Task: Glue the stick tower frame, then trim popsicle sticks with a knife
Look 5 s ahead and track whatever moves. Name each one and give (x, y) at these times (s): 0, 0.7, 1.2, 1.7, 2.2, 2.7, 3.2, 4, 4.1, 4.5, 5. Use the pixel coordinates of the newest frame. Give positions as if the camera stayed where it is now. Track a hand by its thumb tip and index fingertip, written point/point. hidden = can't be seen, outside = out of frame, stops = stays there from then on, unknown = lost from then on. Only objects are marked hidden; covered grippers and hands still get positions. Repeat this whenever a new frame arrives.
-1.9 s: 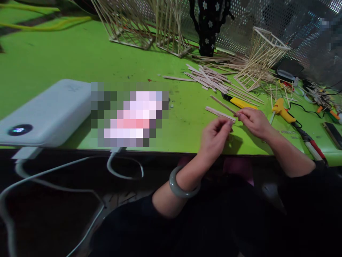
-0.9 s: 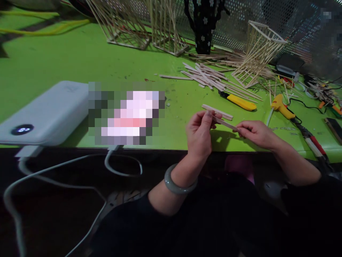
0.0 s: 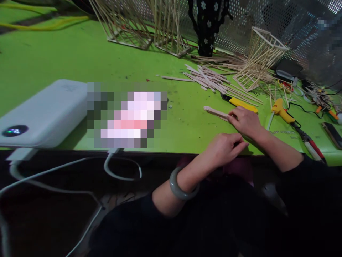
wooden popsicle stick: hidden hidden hidden hidden hidden hidden (229, 71) (226, 73) (223, 75) (228, 61) (257, 99)
wooden popsicle stick: hidden hidden hidden hidden hidden hidden hidden hidden hidden (235, 62) (265, 95)
left hand: (246, 144)/(241, 150) (246, 144)/(241, 151) (246, 145)/(242, 152) (247, 147)/(240, 154) (250, 150)/(240, 156) (249, 150)/(239, 155) (248, 148)/(239, 153) (247, 146)/(238, 153) (247, 146)/(238, 153) (247, 145)/(239, 152) (248, 121)/(234, 99)
right hand: (228, 117)/(228, 118) (226, 120)/(228, 119) (239, 111)/(236, 111) (227, 96)/(225, 96) (221, 86)/(219, 87) (227, 79)/(225, 82) (231, 78)/(228, 75) (234, 67)/(233, 59) (234, 62)/(233, 52) (242, 43)/(238, 34) (274, 64)/(274, 58)

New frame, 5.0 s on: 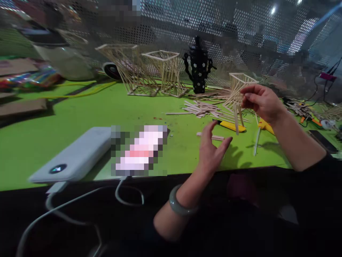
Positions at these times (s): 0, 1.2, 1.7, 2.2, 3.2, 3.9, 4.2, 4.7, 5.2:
wooden popsicle stick: (236, 120) (233, 144) (235, 145) (235, 147) (232, 145) (233, 145) (233, 143) (233, 141) (231, 141)
wooden popsicle stick: (241, 116) (237, 140) (235, 144) (235, 146) (233, 144) (234, 143) (234, 142) stops
left hand: (232, 137)/(219, 122) (240, 142)/(245, 145) (238, 148)/(240, 155) (239, 147)/(237, 158) (236, 145)/(238, 151) (237, 145)/(238, 151) (233, 144)/(236, 149) (234, 141)/(236, 147) (234, 142)/(235, 148)
right hand: (241, 95)/(239, 92) (239, 135)/(236, 134) (239, 141)/(237, 139) (237, 141)/(236, 141) (236, 140)/(236, 139) (237, 137)/(236, 137) (237, 136)/(238, 135) (238, 133)/(240, 134) (233, 138)/(236, 138)

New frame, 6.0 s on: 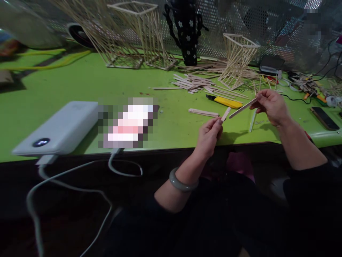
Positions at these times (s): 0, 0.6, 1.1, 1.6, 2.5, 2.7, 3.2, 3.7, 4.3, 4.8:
wooden popsicle stick: (223, 119) (212, 115) (201, 115) (228, 136) (203, 131) (203, 129) (205, 128) (215, 120) (214, 120) (226, 119)
wooden popsicle stick: (243, 108) (267, 127) hidden hidden (243, 114) (237, 117) stops
yellow and black utility knife: (225, 101) (225, 101) (225, 101) (225, 101) (225, 101) (225, 101) (230, 94) (233, 118) (235, 114) (252, 103)
left hand: (221, 118)/(223, 120) (218, 114)/(219, 115) (212, 107)/(210, 116) (238, 135)/(236, 143) (210, 114)/(212, 113) (207, 112)/(212, 111) (209, 114)/(211, 115) (220, 118)/(220, 122) (218, 117)/(221, 120) (229, 123)/(231, 126)
right hand: (252, 91)/(255, 97) (245, 112)/(239, 107) (236, 137)/(231, 131) (231, 124)/(237, 128) (234, 98)/(232, 99) (227, 105)/(227, 105) (227, 102)/(226, 94) (229, 123)/(230, 112) (231, 118)/(233, 112) (256, 103)/(259, 103)

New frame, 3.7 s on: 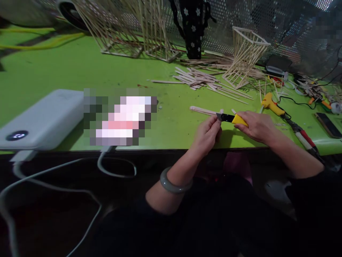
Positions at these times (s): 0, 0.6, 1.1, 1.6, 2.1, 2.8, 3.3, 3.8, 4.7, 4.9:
wooden popsicle stick: (219, 121) (218, 121) (232, 121) (238, 128) (237, 132) (239, 137) (244, 139) (246, 144) (236, 133) (234, 136)
yellow and black utility knife: (237, 120) (239, 115) (259, 105) (262, 134) (261, 129) (266, 130) (266, 128) (286, 119) (269, 135) (263, 139)
left hand: (224, 119)/(224, 124) (223, 118)/(225, 122) (235, 126)/(236, 130) (243, 132)/(240, 138) (242, 139)/(245, 140) (241, 141)/(244, 142) (247, 143)/(249, 145) (248, 150)/(250, 153) (229, 121)/(218, 129) (228, 118)/(221, 125)
right hand: (233, 126)/(234, 114) (235, 120)/(237, 114) (263, 106)/(265, 106) (250, 140)/(250, 128) (259, 125)/(259, 120) (256, 136)/(258, 129) (245, 138)/(250, 130) (255, 125)/(257, 121) (247, 145)/(251, 138) (241, 151)/(243, 144)

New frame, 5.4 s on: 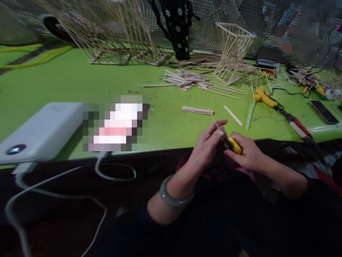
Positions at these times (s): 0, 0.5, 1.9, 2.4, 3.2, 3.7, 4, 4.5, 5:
wooden popsicle stick: (220, 129) (224, 126) (213, 128) (219, 131) (221, 131) (221, 131) (224, 132) (222, 133) (221, 130)
yellow and black utility knife: (231, 143) (237, 130) (240, 131) (240, 129) (242, 130) (244, 124) (255, 115) (244, 127) (244, 124)
left hand: (225, 127)/(227, 123) (227, 133)/(224, 141) (217, 123)/(217, 129) (222, 132)/(227, 133) (222, 133)/(227, 135) (224, 132)/(228, 135) (224, 134)/(228, 136) (222, 134)/(226, 137) (223, 131)/(228, 133)
right hand: (223, 153)/(223, 146) (240, 133)/(235, 128) (233, 138)/(234, 133) (246, 132)/(238, 127) (247, 131)/(242, 129) (251, 121)/(247, 121) (258, 120)/(255, 117) (250, 127)/(244, 126) (252, 127)/(246, 126)

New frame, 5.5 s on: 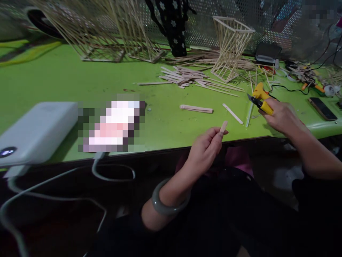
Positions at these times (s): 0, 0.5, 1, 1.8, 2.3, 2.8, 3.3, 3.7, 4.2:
wooden popsicle stick: (222, 131) (228, 134) (226, 130) (221, 130) (225, 136) (221, 134) (236, 146) (220, 133) (224, 133)
yellow and black utility knife: (263, 106) (237, 120) (254, 111) (242, 129) (259, 111) (243, 128) (260, 104) (268, 109) (268, 113)
left hand: (227, 136)/(231, 139) (229, 138)/(234, 139) (225, 136)/(227, 134) (222, 132)/(225, 135) (227, 139)/(231, 139) (223, 135)/(227, 137) (230, 144)/(233, 144) (224, 133)/(225, 136) (229, 129)/(220, 149)
right hand: (260, 113)/(261, 110) (224, 131)/(234, 131) (241, 121)/(242, 122) (250, 129)/(243, 127) (261, 116)/(258, 113) (252, 127)/(245, 126) (260, 115)/(257, 111) (262, 114)/(269, 107) (258, 114)/(257, 109)

